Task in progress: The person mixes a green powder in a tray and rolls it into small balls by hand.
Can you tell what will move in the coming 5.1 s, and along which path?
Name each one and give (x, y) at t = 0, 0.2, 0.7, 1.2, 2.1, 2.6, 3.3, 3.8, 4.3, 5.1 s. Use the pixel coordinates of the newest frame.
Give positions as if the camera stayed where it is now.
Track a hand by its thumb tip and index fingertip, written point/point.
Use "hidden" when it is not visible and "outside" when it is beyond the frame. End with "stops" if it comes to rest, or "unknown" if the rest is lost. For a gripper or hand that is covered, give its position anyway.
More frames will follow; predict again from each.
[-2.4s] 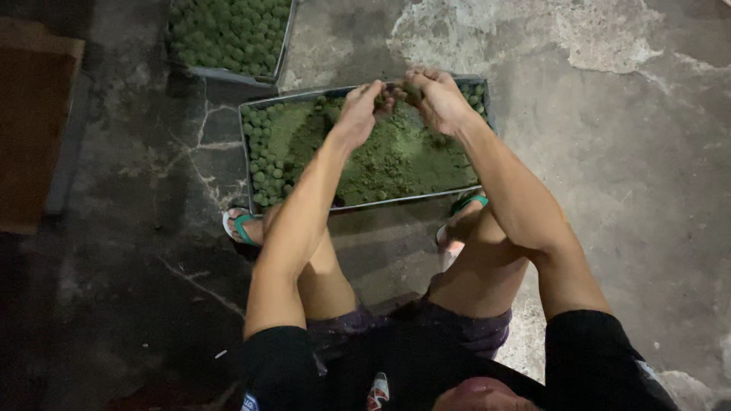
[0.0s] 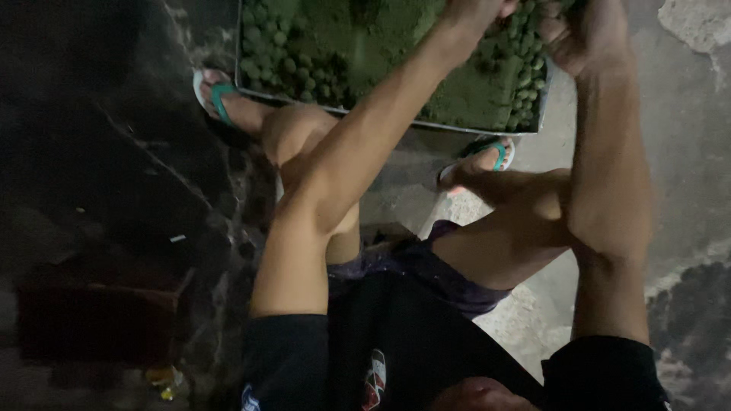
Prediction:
green powder ball: (562, 16) (563, 15) (565, 11) (569, 19) (573, 3) (566, 10) (568, 3) (569, 14) (596, 16) (578, 11)
right hand: outside/(571, 2) outside/(609, 1) outside outside outside outside outside outside outside/(605, 5) outside

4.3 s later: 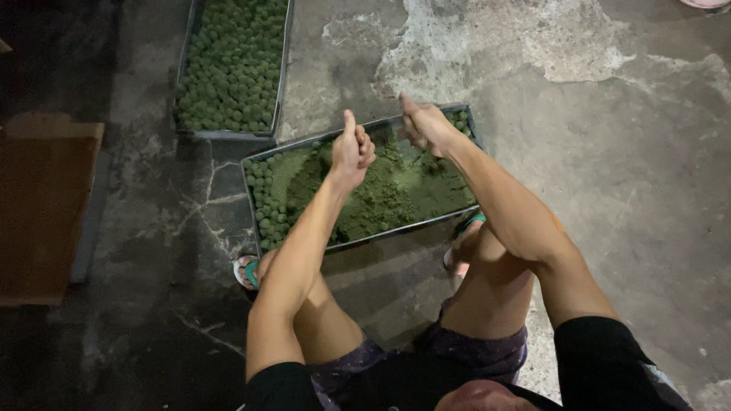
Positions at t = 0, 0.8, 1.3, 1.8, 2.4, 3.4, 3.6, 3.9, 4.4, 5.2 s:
green powder ball: (411, 128) (414, 130) (410, 133) (409, 134) (411, 133) (420, 130) (416, 128) hidden hidden (351, 193)
left hand: (344, 115)/(358, 140) (346, 116)/(361, 143) (353, 121)/(368, 131) (350, 117)/(364, 142) (352, 120)/(367, 132) (344, 116)/(360, 139) (362, 121)/(376, 128) (346, 114)/(359, 137) (338, 119)/(351, 144) (330, 179)/(333, 189)
right hand: (404, 97)/(411, 122) (410, 121)/(405, 121) (408, 113)/(403, 128) (406, 105)/(404, 127) (410, 104)/(402, 126) (415, 97)/(417, 124) (415, 102)/(407, 125) (418, 98)/(419, 125) (413, 100)/(413, 127) (338, 179)/(335, 193)

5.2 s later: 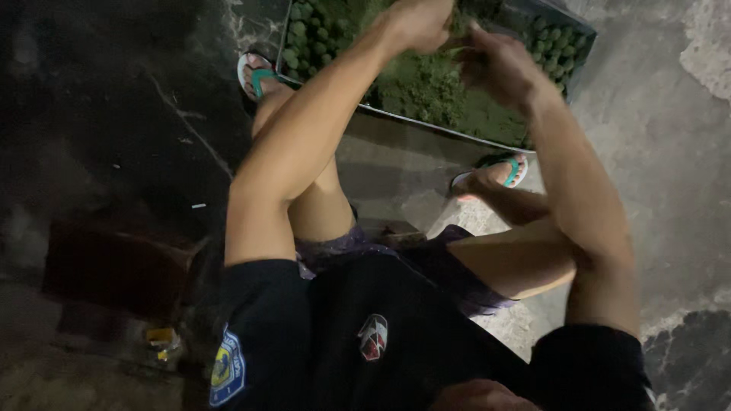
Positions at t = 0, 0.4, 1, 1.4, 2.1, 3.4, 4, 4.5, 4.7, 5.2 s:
green powder ball: (471, 59) (387, 81) (379, 69) hidden hidden hidden hidden hidden hidden hidden
green powder ball: hidden hidden hidden hidden hidden (557, 11) (617, 3) (607, 4) (606, 8) (617, 6)
left hand: (449, 14)/(443, 30) (382, 27)/(380, 22) (406, 23)/outside (411, 29)/(402, 3) (417, 40)/(408, 15) (428, 26)/(413, 9) (430, 14)/outside (434, 11)/outside (437, 13)/outside outside
right hand: (472, 27)/(451, 43) (387, 61)/(377, 70) (380, 74)/(385, 59) (451, 102)/(458, 89) (442, 128)/(441, 121) outside outside outside outside outside

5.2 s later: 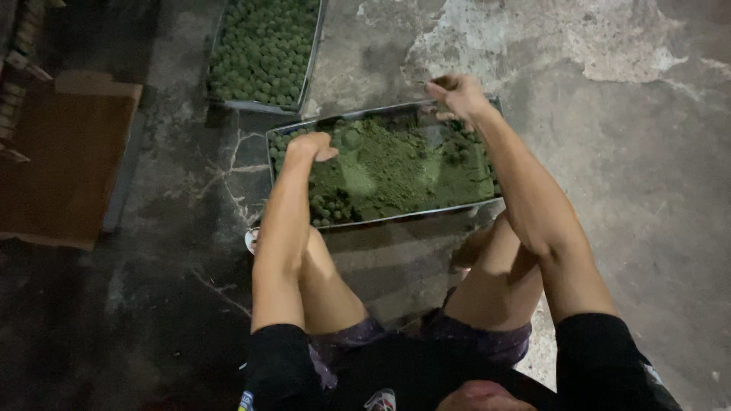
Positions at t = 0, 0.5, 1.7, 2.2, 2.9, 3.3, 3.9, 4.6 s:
green powder ball: (441, 99) hidden (437, 120) (432, 118) (430, 115) (429, 114) (431, 116) (433, 119)
left hand: (334, 152)/(322, 148) (314, 160)/(304, 155) (321, 156)/(313, 153) (327, 152)/(323, 148) (324, 155)/(319, 150) stops
right hand: (433, 87)/(431, 86) (444, 52)/(440, 88) (444, 90)/(427, 111) (423, 106)/(424, 101) (449, 67)/(438, 103) (420, 103)/(420, 105) (433, 91)/(428, 115) (427, 94)/(432, 122)

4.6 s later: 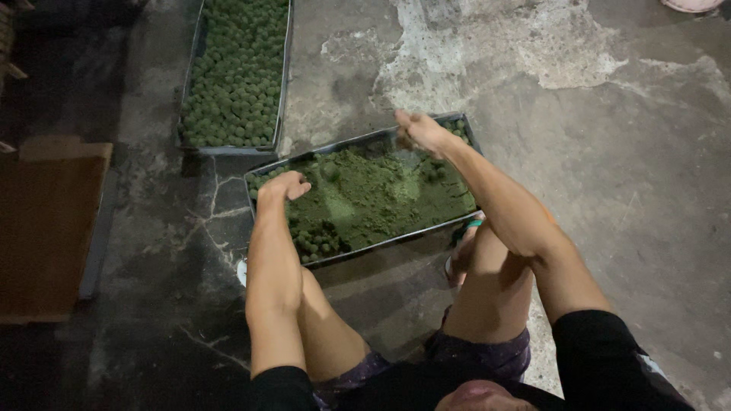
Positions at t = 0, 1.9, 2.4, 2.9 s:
green powder ball: (405, 136) (419, 186) (356, 262) hidden
left hand: (308, 186)/(303, 184) (306, 206)/(294, 213) (302, 205)/(292, 208) (287, 225)/(280, 221)
right hand: (396, 113)/(405, 138) (405, 174)/(414, 190) (360, 255)/(362, 254) (384, 258)/(397, 243)

